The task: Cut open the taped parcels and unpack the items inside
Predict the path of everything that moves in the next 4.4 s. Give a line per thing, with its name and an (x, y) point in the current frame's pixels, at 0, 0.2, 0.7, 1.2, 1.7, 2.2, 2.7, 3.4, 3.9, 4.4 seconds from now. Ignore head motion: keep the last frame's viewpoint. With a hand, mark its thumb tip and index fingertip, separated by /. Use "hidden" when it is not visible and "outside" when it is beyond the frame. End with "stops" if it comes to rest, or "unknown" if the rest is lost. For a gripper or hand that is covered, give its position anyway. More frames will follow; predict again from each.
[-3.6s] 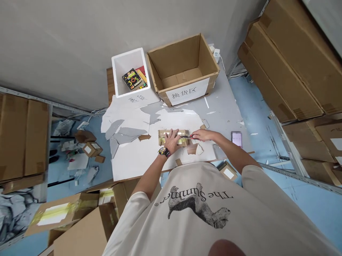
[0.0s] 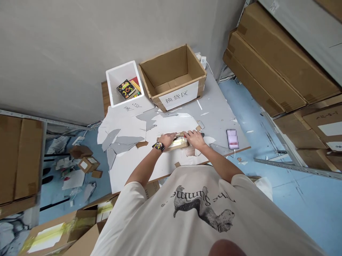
small taped cardboard parcel: (175, 141) (173, 141) (166, 143) (161, 146) (157, 147) (156, 149) (157, 149) (156, 145) (157, 137) (147, 149)
red and black utility knife: (194, 135) (196, 137) (204, 138) (205, 142) stops
green product box: hidden hidden hidden hidden (172, 144) (172, 144) (168, 146) (170, 139) (156, 138) (165, 159)
left hand: (174, 138)/(176, 133) (175, 136)/(176, 133) (163, 137)/(166, 136) (165, 143)/(169, 140) (167, 143)/(170, 138) (170, 148)/(166, 148) (170, 155)/(165, 138) (170, 153)/(166, 144) (167, 143)/(164, 142) (160, 156)/(159, 147)
right hand: (187, 138)/(184, 132) (194, 140)/(192, 134) (203, 138)/(203, 135) (179, 146)/(177, 137) (178, 150)/(177, 147) (176, 146)/(175, 141) (174, 149)/(169, 140) (171, 141)/(176, 131) (167, 142)/(177, 127) (170, 159)/(173, 149)

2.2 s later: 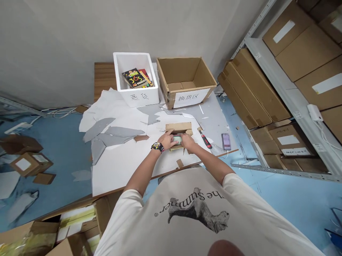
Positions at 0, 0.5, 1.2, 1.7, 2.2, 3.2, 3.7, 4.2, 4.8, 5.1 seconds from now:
small taped cardboard parcel: (179, 137) (178, 137) (177, 132) (178, 126) (178, 135) stops
green product box: (177, 139) (173, 141) (184, 131) (192, 122) (179, 150) (176, 158) stops
cream bottle with silver cap: hidden hidden hidden hidden (178, 148) (176, 153) (176, 152) (181, 137) (176, 139) (176, 138)
left hand: (176, 142)/(172, 143) (175, 150)/(172, 133) (174, 149)/(171, 139) (171, 139)/(168, 137) (166, 150)/(165, 140) (178, 158)/(174, 151) (178, 158)/(173, 149) (168, 154)/(162, 145) unknown
right hand: (182, 141)/(180, 137) (177, 145)/(173, 136) (182, 135)/(186, 126) (192, 130)/(201, 118) (176, 153)/(180, 144) (180, 153)/(176, 152) (181, 154)/(177, 150) (194, 133)/(193, 125) (187, 128)/(184, 119) (186, 124)/(183, 115)

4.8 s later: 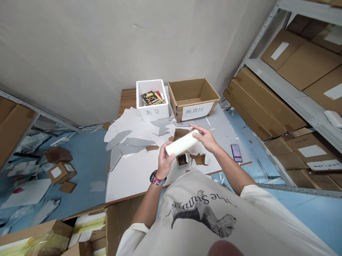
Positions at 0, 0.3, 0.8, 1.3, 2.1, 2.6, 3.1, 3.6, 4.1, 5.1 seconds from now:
cream bottle with silver cap: (182, 144) (182, 143) (185, 142) (192, 145) (196, 141) (186, 153) (184, 155) (182, 161) (182, 158) hidden
right hand: (192, 133)/(189, 126) (190, 130)/(189, 123) (203, 126)/(192, 126) (201, 135)/(198, 128) (198, 141)/(200, 130) (188, 151)/(189, 141) (184, 159)/(182, 149) (187, 163)/(178, 158) (189, 154)/(185, 150) (185, 163)/(183, 148)

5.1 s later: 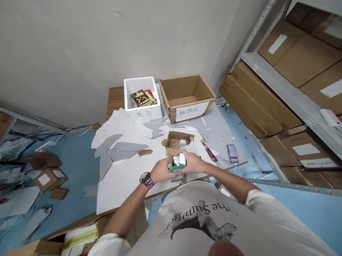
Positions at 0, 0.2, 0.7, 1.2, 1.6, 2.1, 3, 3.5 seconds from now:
small taped cardboard parcel: (178, 142) (178, 142) (178, 142) (178, 142) (180, 144) (179, 149) (242, 193) (286, 223)
green product box: (177, 164) (179, 122) (174, 106) (174, 103) stops
left hand: (179, 172)/(177, 159) (179, 131)/(176, 119) (177, 110)/(172, 100) (161, 137)/(155, 132) (171, 141)/(168, 134) (168, 149)/(166, 149) (226, 179)/(226, 175) (271, 195)/(266, 198)
right hand: (180, 172)/(178, 156) (180, 130)/(178, 115) (175, 109)/(173, 101) (192, 139)/(191, 132) (189, 147)/(190, 136) (191, 149)/(191, 145) (257, 202)/(253, 198) unknown

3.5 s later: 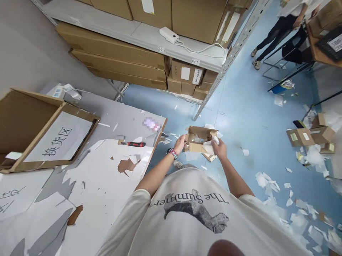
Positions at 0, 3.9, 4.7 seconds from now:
left hand: (185, 133)/(188, 136) outside outside

